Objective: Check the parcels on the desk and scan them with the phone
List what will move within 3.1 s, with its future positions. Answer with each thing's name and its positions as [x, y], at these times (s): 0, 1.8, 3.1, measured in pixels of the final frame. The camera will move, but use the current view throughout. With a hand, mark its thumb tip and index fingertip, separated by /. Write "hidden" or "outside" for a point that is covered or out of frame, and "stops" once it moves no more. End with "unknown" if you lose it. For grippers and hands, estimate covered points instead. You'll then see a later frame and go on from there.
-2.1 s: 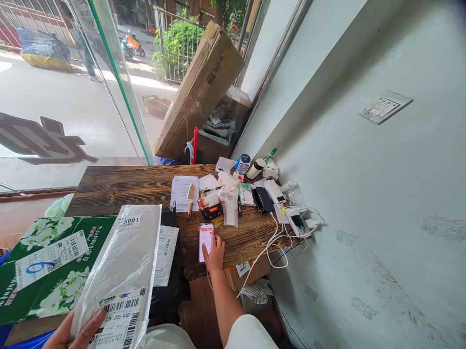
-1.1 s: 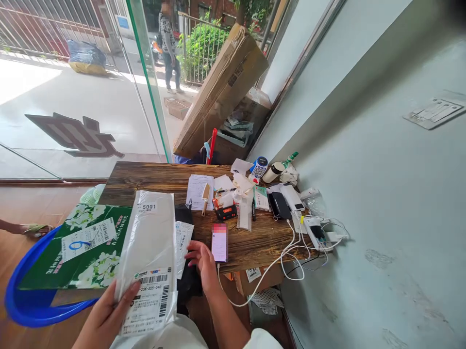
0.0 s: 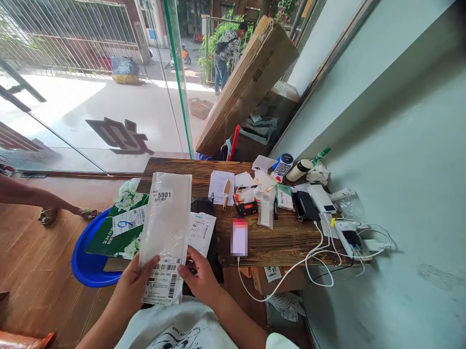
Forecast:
white plastic mailer labelled 5001: [165, 238] hidden [192, 236]
flat white envelope with shipping label: [201, 234] hidden [202, 263]
right hand: [180, 264]/[177, 247] [172, 242]/[176, 244] [152, 265]/[167, 240]

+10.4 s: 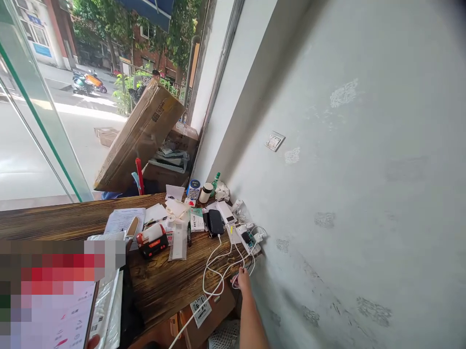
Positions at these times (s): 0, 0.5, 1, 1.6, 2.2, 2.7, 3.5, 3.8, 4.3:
smartphone: hidden hidden [84, 328] [70, 340] outside outside outside outside outside
white phone charging cable: hidden [209, 297] [215, 311] [190, 338] stops

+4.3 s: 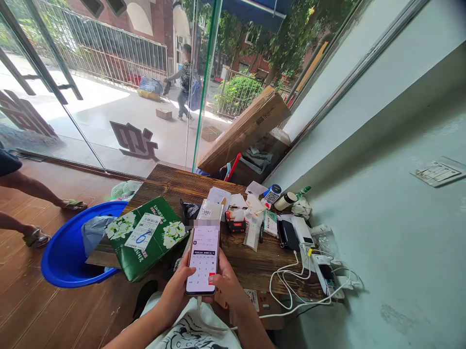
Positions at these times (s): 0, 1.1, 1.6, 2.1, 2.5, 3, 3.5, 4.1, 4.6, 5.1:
smartphone: [203, 257] [167, 268] [153, 263] [156, 258] [156, 254] [156, 250] [165, 247] [184, 245] [183, 247] [187, 249]
green box with white flowers: [146, 236] hidden [150, 222] stops
white phone charging cable: [279, 315] [185, 310] [174, 310] [175, 305] [179, 302] [178, 299] [184, 299] [195, 298] [250, 304] [264, 305]
right hand: [208, 278]/[204, 245] [179, 252]/[163, 256] [149, 289]/[154, 251] [152, 279]/[157, 246] [152, 272]/[163, 236] [152, 269]/[159, 239] [170, 267]/[166, 236] [186, 264]/[185, 235] [199, 239]/[188, 237] [200, 235]/[193, 235]

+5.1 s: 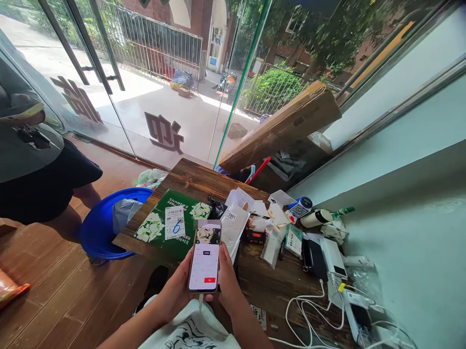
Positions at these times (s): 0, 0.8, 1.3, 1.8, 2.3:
smartphone: [205, 256] [209, 263] [206, 260] [179, 241] [178, 241]
white phone charging cable: [284, 342] outside [205, 315] [204, 293] [202, 294]
left hand: [193, 254]/[201, 245] [196, 259]/[202, 247] [193, 258]/[197, 248] [170, 244]/[179, 234] [168, 242]/[179, 235]
right hand: [220, 246]/[212, 241] [225, 237]/[215, 235] [214, 252]/[207, 244] [194, 231]/[182, 239] [192, 230]/[181, 238]

